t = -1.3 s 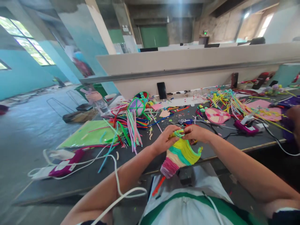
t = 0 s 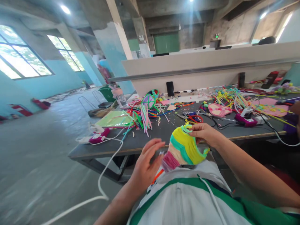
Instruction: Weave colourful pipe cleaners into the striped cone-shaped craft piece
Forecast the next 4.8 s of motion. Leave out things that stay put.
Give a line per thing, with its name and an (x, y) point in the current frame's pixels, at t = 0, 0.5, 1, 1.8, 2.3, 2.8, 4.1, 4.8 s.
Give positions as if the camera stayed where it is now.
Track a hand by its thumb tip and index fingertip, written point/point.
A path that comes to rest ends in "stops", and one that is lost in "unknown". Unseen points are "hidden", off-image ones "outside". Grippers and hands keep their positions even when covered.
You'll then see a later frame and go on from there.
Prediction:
striped cone-shaped pipe cleaner craft: (183, 151) (177, 146) (173, 148) (167, 147) (172, 148) (172, 148) (176, 157) (164, 138)
left hand: (162, 155)/(164, 143) (173, 134)/(173, 128) (166, 134)/(174, 131) (162, 130)/(164, 130) (166, 131)/(166, 132) (167, 131)/(167, 132) (174, 139)/(174, 143) (152, 123)/(156, 122)
right hand: (187, 134)/(187, 134) (178, 131)/(177, 131) (173, 134)/(172, 131) (173, 124)/(171, 123) (172, 129)/(171, 129) (172, 130)/(172, 133) (176, 131)/(175, 133) (185, 118)/(176, 122)

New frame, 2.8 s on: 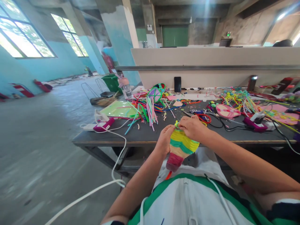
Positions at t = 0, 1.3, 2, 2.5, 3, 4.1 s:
striped cone-shaped pipe cleaner craft: (181, 146) (184, 154) (173, 134) (187, 128) (185, 134) (186, 135)
left hand: (177, 127)/(177, 128) (184, 136)/(183, 141) (163, 117)/(165, 117) (162, 115)/(165, 113) unknown
right hand: (182, 127)/(182, 130) (185, 128)/(184, 130) (197, 116)/(186, 119) (197, 111)/(193, 110) (199, 118)/(200, 115) (199, 120)/(202, 119)

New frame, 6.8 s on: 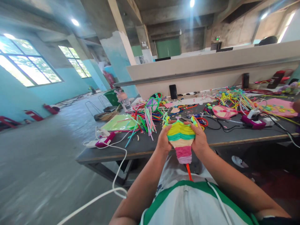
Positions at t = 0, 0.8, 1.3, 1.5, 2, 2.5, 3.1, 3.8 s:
striped cone-shaped pipe cleaner craft: (181, 138) (181, 139) (181, 139) (181, 140) (180, 133) (179, 132) (184, 134) (171, 133)
left hand: (172, 126)/(174, 122) (172, 128)/(175, 122) (167, 124)/(174, 121) (166, 124)/(174, 121) (179, 134)/(178, 128) (182, 141)/(181, 128) (176, 144)/(173, 134) (166, 144)/(174, 144)
right hand: (191, 125)/(193, 117) (191, 126)/(193, 118) (191, 126)/(193, 120) (191, 125)/(194, 119) (195, 124)/(198, 117) (180, 139)/(180, 129) (192, 130)/(191, 125) (188, 134)/(192, 127)

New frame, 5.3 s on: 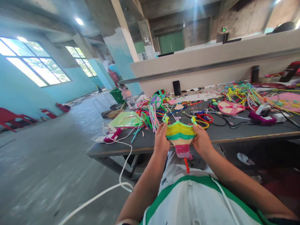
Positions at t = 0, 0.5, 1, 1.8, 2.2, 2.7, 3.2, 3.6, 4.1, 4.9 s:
striped cone-shaped pipe cleaner craft: (180, 137) (182, 138) (182, 138) (183, 142) (186, 139) (188, 150) (192, 155) (189, 153) (189, 155) (192, 162)
left hand: (167, 125)/(168, 123) (170, 128)/(170, 126) (166, 125)/(168, 126) (169, 130)/(169, 130) (169, 129)/(171, 129) (173, 126)/(176, 127) (180, 130)/(181, 133) (181, 133)/(181, 136) (181, 134)/(182, 138) (185, 138)/(185, 143)
right hand: (193, 125)/(190, 125) (195, 124)/(192, 124) (194, 125)/(192, 123) (195, 124)/(194, 125) (199, 122)/(198, 123) (189, 114)/(184, 108) (182, 127)/(175, 126) (181, 129)/(189, 132) (186, 125)/(178, 124) (186, 138)/(187, 139)

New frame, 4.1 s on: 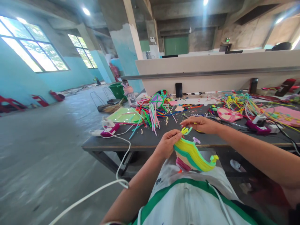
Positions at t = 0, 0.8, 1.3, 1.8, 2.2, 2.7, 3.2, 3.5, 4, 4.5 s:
striped cone-shaped pipe cleaner craft: (189, 156) (191, 162) (187, 148) (184, 147) (180, 143) (179, 138) (178, 138) (179, 138) (180, 134) (178, 135)
left hand: (182, 134)/(183, 138) (187, 139)/(185, 144) (181, 132)/(181, 136) (179, 130)/(177, 133) (170, 128)/(170, 131) (164, 125)/(166, 125) (164, 125)/(166, 124) (164, 125)/(163, 127) (167, 125)/(167, 122) (165, 126)/(165, 124)
right hand: (188, 127)/(180, 125) (188, 139)/(189, 140) (188, 130)/(187, 129) (179, 131)/(180, 132) (187, 114)/(184, 112) (193, 124)/(189, 123) (192, 124)/(189, 122) (191, 124)/(189, 121) (192, 120)/(190, 117) (188, 126)/(186, 123)

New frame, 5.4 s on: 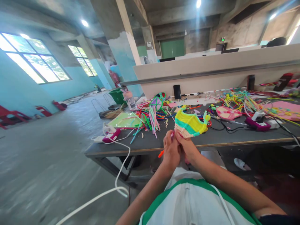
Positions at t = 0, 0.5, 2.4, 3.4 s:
striped cone-shaped pipe cleaner craft: (187, 127) (190, 127) (161, 128) (164, 118)
left hand: (180, 143)/(176, 131) (179, 145)/(178, 141) (170, 138)/(169, 134) (168, 123)/(167, 121)
right hand: (177, 135)/(176, 130) (186, 135)/(182, 131) (168, 149)/(168, 132) (179, 136)/(175, 121)

